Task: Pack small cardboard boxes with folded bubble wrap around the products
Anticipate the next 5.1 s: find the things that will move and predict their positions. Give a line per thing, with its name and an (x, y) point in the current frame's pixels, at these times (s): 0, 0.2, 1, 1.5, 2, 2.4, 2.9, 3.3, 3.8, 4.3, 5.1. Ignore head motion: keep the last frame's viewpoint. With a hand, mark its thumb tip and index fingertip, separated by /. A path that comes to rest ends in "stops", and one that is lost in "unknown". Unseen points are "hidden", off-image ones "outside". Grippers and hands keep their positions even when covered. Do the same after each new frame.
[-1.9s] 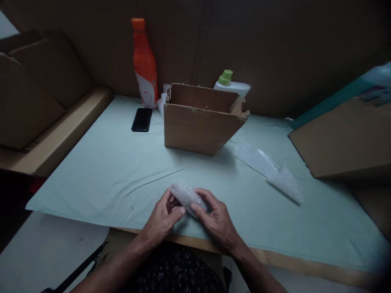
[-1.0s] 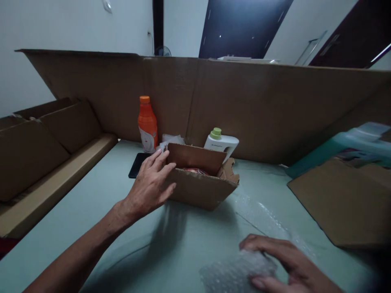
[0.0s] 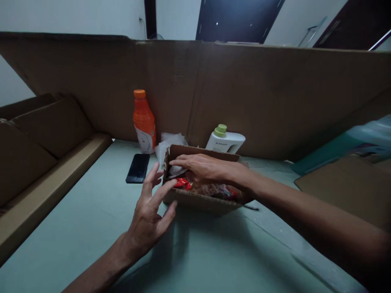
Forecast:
small cardboard box with clear snack packet: (205, 186) (204, 182) (154, 211) (157, 204) (107, 155) (79, 128) (80, 126) (82, 135) stops
small cardboard box with white carton: (348, 191) (348, 191) (348, 191) (348, 191) (348, 191) (348, 191) (348, 191) (348, 191) (348, 191) (348, 191) (272, 215)
small bubble wrap roll: (177, 170) (178, 166) (120, 203) (124, 203) hidden hidden hidden hidden hidden hidden hidden
long bubble wrap strip: (293, 240) (293, 240) (293, 240) (293, 240) hidden hidden hidden hidden (295, 244) (264, 247) (223, 286)
left hand: (169, 200)/(175, 185) (159, 204)/(148, 174) (134, 263)/(115, 224) (128, 263)/(99, 216) unknown
right hand: (189, 173)/(173, 165) (277, 184)/(267, 177) (198, 235)/(195, 211) (181, 223)/(183, 199) (123, 200)/(126, 175) (81, 151)/(87, 141) (78, 148)/(82, 142) (105, 196)/(101, 192) (269, 256)/(264, 236) (302, 233)/(306, 218) unknown

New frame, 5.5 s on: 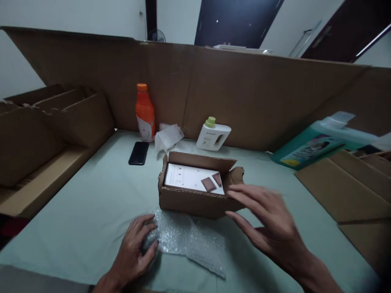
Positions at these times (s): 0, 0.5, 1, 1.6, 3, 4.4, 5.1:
small cardboard box with white carton: (197, 189) (199, 181) (194, 175) (194, 175) (192, 164) stops
long bubble wrap strip: (185, 238) (185, 239) (184, 235) (183, 230) (178, 225) (188, 274) (185, 233)
left hand: (152, 237)/(157, 228) (168, 196)/(168, 179) (153, 225)/(150, 211) (143, 222)/(142, 203) (163, 182)/(160, 162) outside/(176, 253) (172, 288)/(179, 253)
right hand: (237, 207)/(232, 195) (218, 206)/(218, 202) (203, 257)/(212, 226) (256, 241)/(257, 232) (203, 170)/(212, 155) outside (193, 272)/(184, 266)

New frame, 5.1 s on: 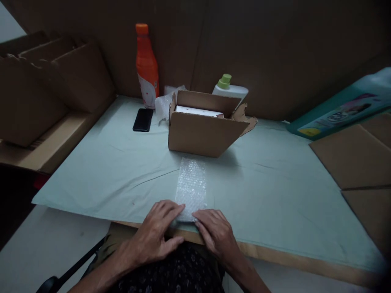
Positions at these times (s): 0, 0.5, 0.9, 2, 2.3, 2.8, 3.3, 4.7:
small cardboard box with white carton: (205, 126) (205, 126) (205, 126) (205, 126) (205, 126) (205, 126) (206, 127) (53, 123)
long bubble wrap strip: (192, 190) (187, 189) (187, 190) (249, 100) (240, 112) (231, 120) hidden hidden
left hand: (179, 227)/(185, 203) (177, 214)/(183, 198) (176, 194)/(177, 182) (181, 151)/(179, 126) (177, 161)/(181, 150) (174, 165)/(178, 155) (176, 146)/(166, 124) (61, 159)/(33, 150)
right hand: (198, 218)/(190, 214) (197, 214)/(192, 206) (195, 208)/(191, 198) (264, 104)/(273, 97) (247, 116)/(252, 116) (230, 120)/(237, 125) (229, 144)/(232, 139) (104, 127)/(103, 114)

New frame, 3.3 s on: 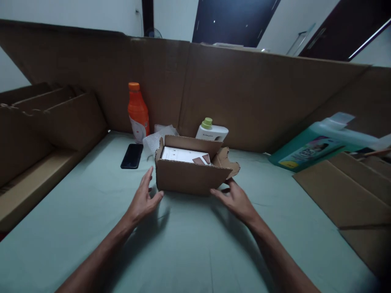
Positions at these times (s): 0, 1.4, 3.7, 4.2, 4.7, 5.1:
small cardboard box with white carton: (191, 168) (22, 173) (8, 158) stops
small cardboard box with red snack bags: (342, 191) (342, 191) (342, 191) (201, 197) (196, 184) (209, 159)
left hand: (162, 189)/(152, 165) (17, 218)/outside unknown
right hand: (214, 186)/(218, 179) (83, 171)/(85, 156) unknown

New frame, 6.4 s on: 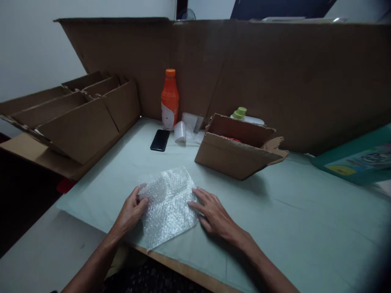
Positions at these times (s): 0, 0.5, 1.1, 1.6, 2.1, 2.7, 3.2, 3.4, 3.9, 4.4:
small cardboard box with red snack bags: (237, 149) (237, 149) (226, 142) (223, 141) stops
wide bubble wrap sheet: (169, 207) (189, 225) (187, 223) (189, 222) (184, 222) (189, 229) (196, 231) (195, 229) (199, 224) (194, 210)
left hand: (150, 197)/(147, 186) (174, 185)/(171, 164) (192, 162)/(190, 142) (168, 214)/(176, 205) (157, 262)/(167, 228) (157, 219)/(161, 204) (168, 199)/(172, 196) (185, 188)/(192, 182) (182, 254)/(198, 246) (184, 226)/(187, 208)
right hand: (201, 213)/(189, 204) (240, 208)/(241, 195) (238, 163)/(240, 157) (208, 223)/(204, 210) (208, 257)/(197, 248) (215, 234)/(220, 216) (216, 238)/(222, 216) (209, 253)/(206, 231) (219, 251)/(207, 243) (204, 239)/(192, 229)

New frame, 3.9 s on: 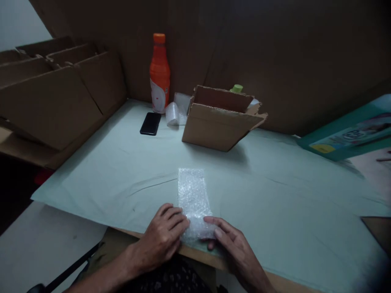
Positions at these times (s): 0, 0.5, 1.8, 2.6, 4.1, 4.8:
small cardboard box with red snack bags: (220, 120) (220, 120) (220, 120) (224, 120) (212, 149) (167, 153)
wide bubble wrap sheet: (195, 205) (190, 192) (203, 218) (304, 115) (232, 149) (196, 145)
left hand: (178, 235)/(194, 225) (180, 207)/(182, 190) (195, 216)/(195, 175) (198, 118)/(205, 119) (169, 172)/(164, 150) (138, 181)/(136, 177)
right hand: (215, 228)/(203, 222) (201, 218)/(188, 210) (205, 228)/(199, 181) (311, 116)/(322, 105) (288, 149)/(284, 150) (203, 174)/(199, 170)

